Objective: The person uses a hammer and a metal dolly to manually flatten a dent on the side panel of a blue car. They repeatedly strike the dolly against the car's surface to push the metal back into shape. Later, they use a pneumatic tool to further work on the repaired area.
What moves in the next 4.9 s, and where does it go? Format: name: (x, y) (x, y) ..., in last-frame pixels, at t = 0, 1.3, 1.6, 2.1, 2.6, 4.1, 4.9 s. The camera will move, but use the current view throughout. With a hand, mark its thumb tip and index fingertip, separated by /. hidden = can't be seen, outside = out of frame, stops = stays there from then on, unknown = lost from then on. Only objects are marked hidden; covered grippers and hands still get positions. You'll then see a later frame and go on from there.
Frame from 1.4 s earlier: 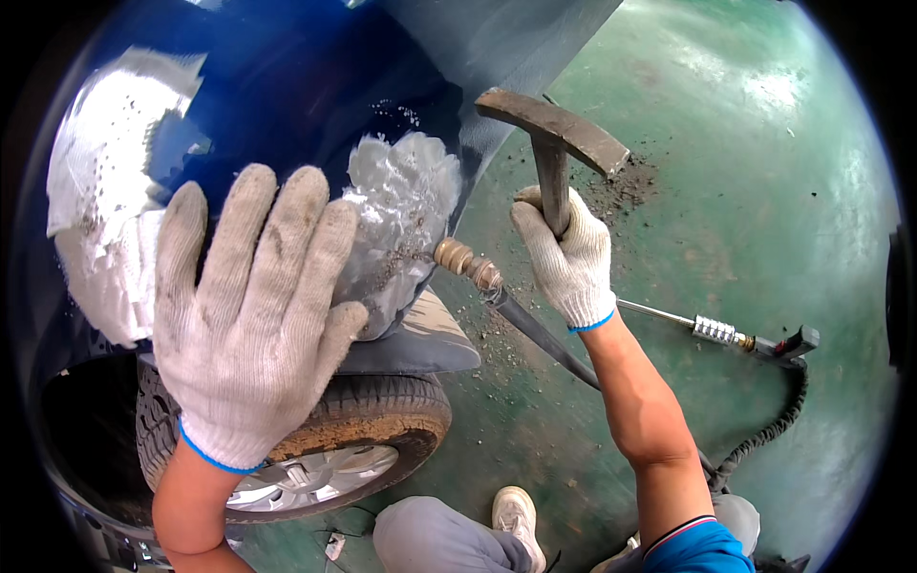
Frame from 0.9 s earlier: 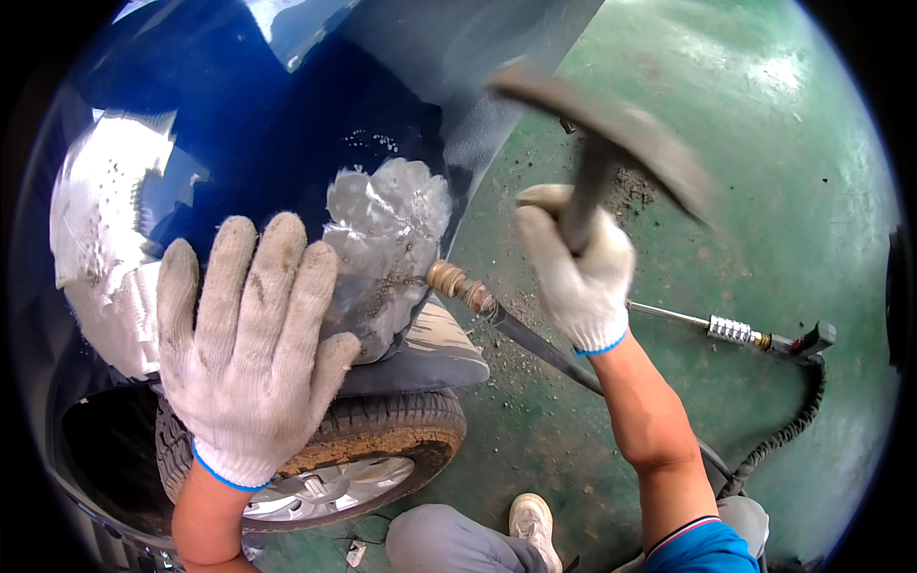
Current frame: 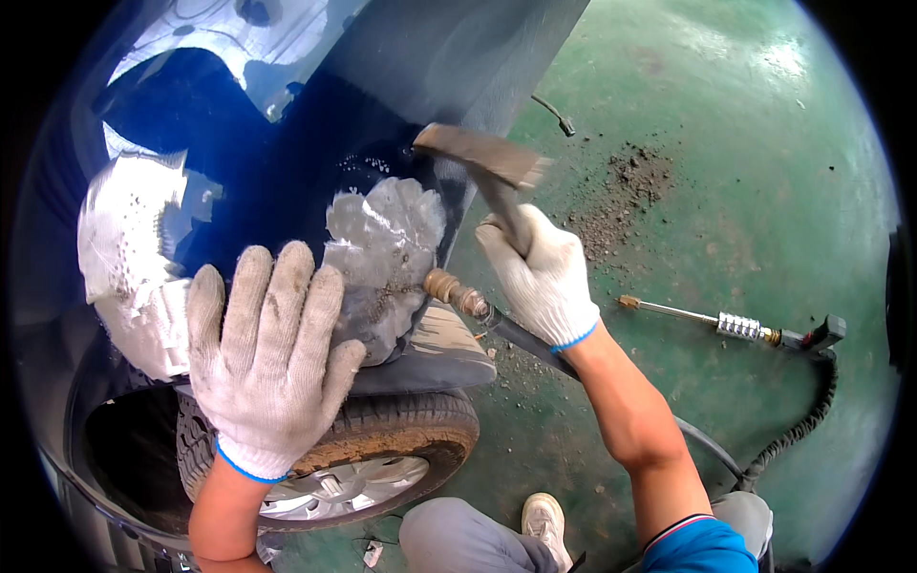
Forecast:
metal body hammer: (493, 183) (573, 216) (525, 186) (565, 176) (580, 166) (478, 211) (504, 204)
left hand: (341, 341)/(323, 272) (339, 338)/(329, 273) (337, 339)/(330, 275) (333, 262)/(324, 161) (420, 247)/(445, 175) (337, 279)/(334, 181) (371, 267)/(360, 154)
right hand: (493, 226)/(495, 217) (497, 216)/(500, 207) (490, 216)/(492, 201) (540, 217)/(541, 222) (553, 218)/(548, 224) (488, 233)/(493, 225) (499, 238)/(500, 245)

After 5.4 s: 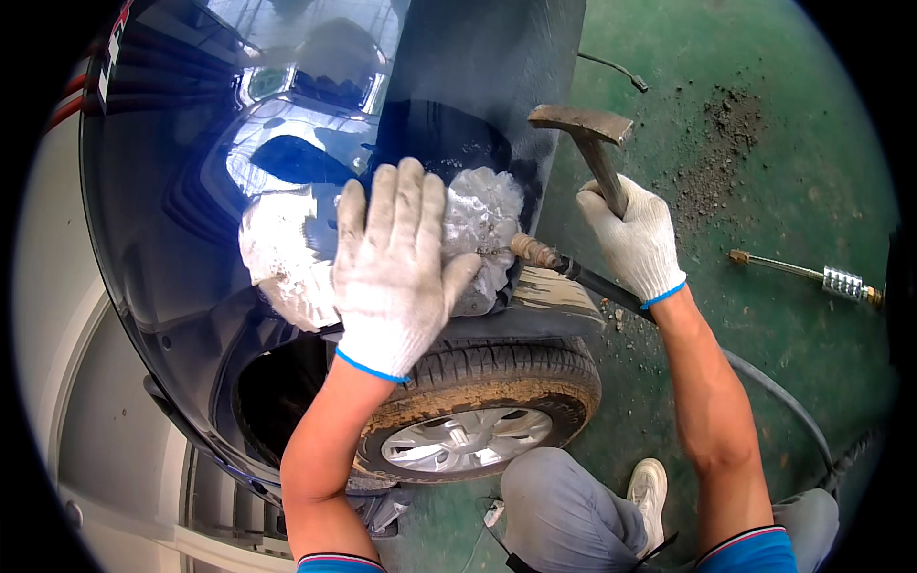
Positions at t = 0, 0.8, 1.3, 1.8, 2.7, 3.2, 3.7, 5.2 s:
metal body hammer: (593, 152) (535, 161) (509, 161) (535, 151) (526, 169) (633, 117) (568, 193) (541, 172)
left hand: (461, 250)/(423, 173) (483, 290)/(468, 219) (486, 283)/(470, 217) (486, 288)/(475, 220) (484, 286)/(476, 227) (478, 237)/(470, 171) (481, 295)/(491, 230) (473, 289)/(481, 256)
right hand: (585, 196)/(589, 201) (557, 188)/(560, 178) (537, 182)/(547, 176) (530, 182)/(539, 173) (556, 192)/(563, 188) (627, 167)/(630, 178) (582, 226)/(585, 222) (558, 198)/(561, 191)

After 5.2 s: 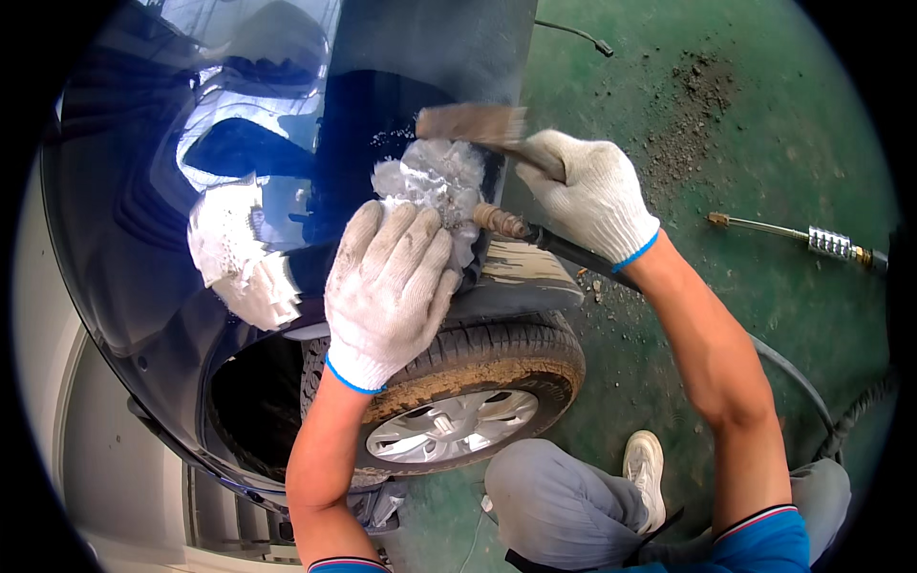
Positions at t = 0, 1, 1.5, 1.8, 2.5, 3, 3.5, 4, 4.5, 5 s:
metal body hammer: (504, 140) (495, 136) (480, 158) (527, 114) (489, 146) (497, 144) (480, 153) (467, 174) (483, 184) (519, 164)
left hand: (440, 269)/(444, 233) (446, 272)/(449, 236) (445, 271)/(451, 234) (427, 267)/(431, 222) (436, 260)/(419, 196) (435, 268)/(421, 209) (433, 270)/(422, 212) (431, 271)/(421, 219) (411, 252)/(387, 193) (456, 235)/(454, 171)
right hand: (524, 166)/(527, 159) (518, 167)/(520, 157) (522, 172)/(519, 161) (557, 149)/(568, 146) (511, 247)/(512, 216) (485, 253)/(503, 227) (484, 254)/(493, 236) (476, 260)/(493, 241) (482, 270)/(497, 267) (498, 253)/(505, 250)

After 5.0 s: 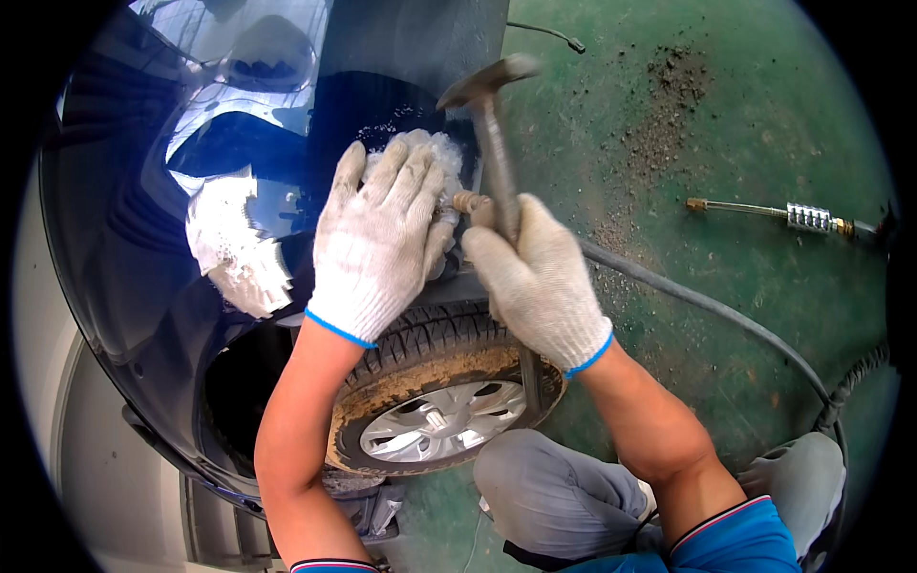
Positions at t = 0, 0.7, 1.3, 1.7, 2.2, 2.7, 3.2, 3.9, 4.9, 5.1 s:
metal body hammer: (494, 150) (486, 179) (494, 175) (478, 197) (474, 200) (487, 217) (496, 207) (456, 224) (510, 193) (506, 217)
left hand: (439, 222)/(435, 161) (436, 292)/(429, 234) (534, 382)/(531, 367) (565, 401)/(553, 400) (567, 416)/(560, 413) (573, 429)/(571, 419) (577, 433)/(575, 427) (578, 431)/(578, 426) (432, 287)/(421, 228) (439, 296)/(430, 243)
right hand: (478, 232)/(485, 232) (464, 257)/(471, 269) (478, 279)/(484, 288) (481, 279)/(491, 279) (478, 278)/(489, 277) (489, 284)/(499, 282) (494, 281)/(506, 275) (471, 286)/(480, 288) (506, 267)/(508, 249) (502, 283)/(506, 259)

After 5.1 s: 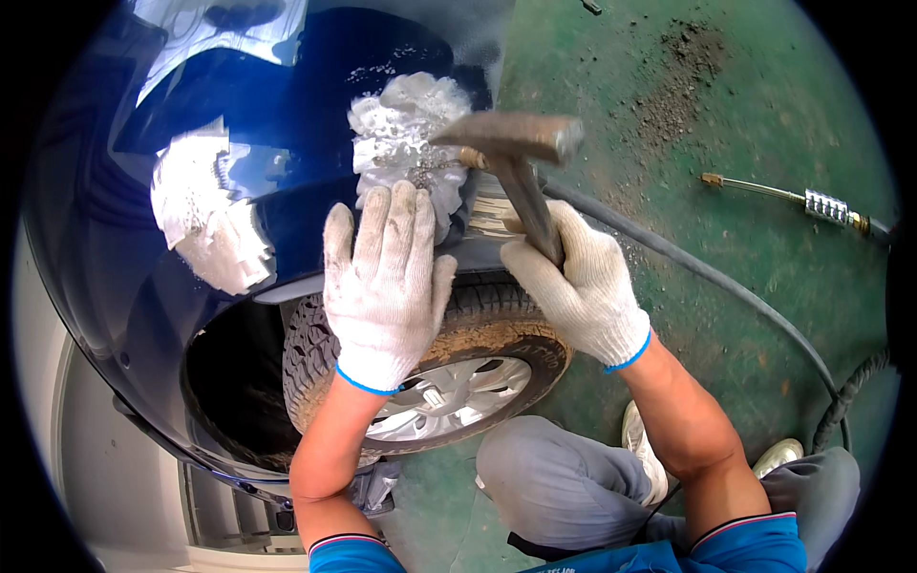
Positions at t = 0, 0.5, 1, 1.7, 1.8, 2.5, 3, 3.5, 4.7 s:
metal body hammer: (519, 175) (520, 204) (532, 194) (526, 216) (534, 214) (544, 230) (458, 269) (527, 233) (518, 232)
left hand: (437, 265)/(428, 204) (449, 283)/(436, 237) (455, 282)/(440, 238) (458, 291)/(450, 254) (461, 290)/(450, 254) (590, 447)/(593, 424) (529, 428)/(536, 405) (451, 290)/(417, 232) (556, 397)/(550, 378)
right hand: (513, 250)/(518, 223) (500, 257)/(505, 225) (499, 247)/(507, 218) (504, 264)/(512, 244) (500, 261)/(505, 240) (504, 268)/(502, 242) (479, 281)/(488, 263) (511, 276)/(515, 259) (500, 264)/(504, 247)

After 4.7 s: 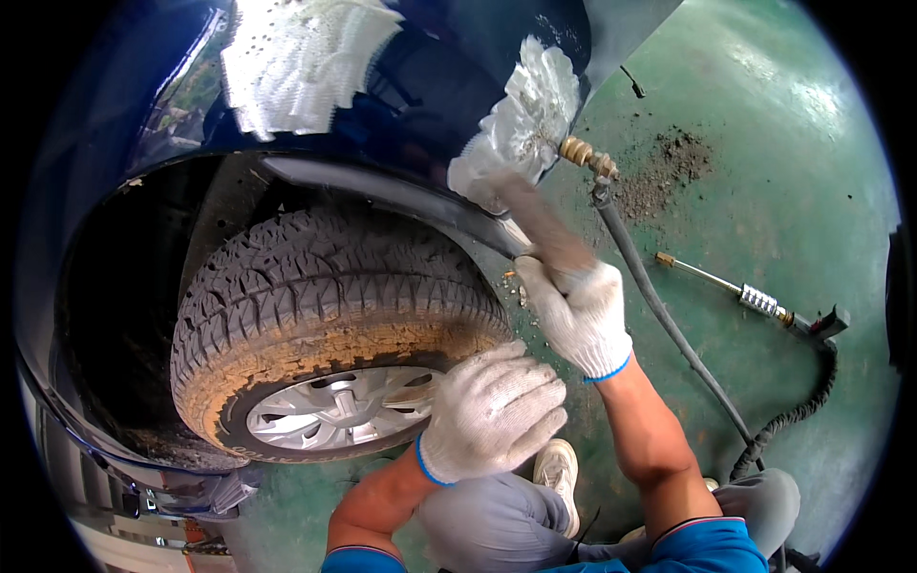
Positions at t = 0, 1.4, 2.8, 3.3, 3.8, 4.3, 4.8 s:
metal body hammer: (549, 238) (547, 198) (506, 181) (615, 239) (556, 233) (565, 217) (574, 213)
left hand: (553, 410)/(557, 388) (450, 271)/(469, 170) (446, 284)/(451, 191) (474, 233)/(508, 146) (474, 295)/(497, 223) (486, 299)/(503, 229) (490, 300)/(506, 233)
right hand: (519, 263)/(526, 248) (532, 244)/(537, 216) (491, 217)/(511, 211) (560, 261)/(554, 261) (531, 255)/(528, 239) (532, 241)/(533, 229) (530, 241)/(528, 221)

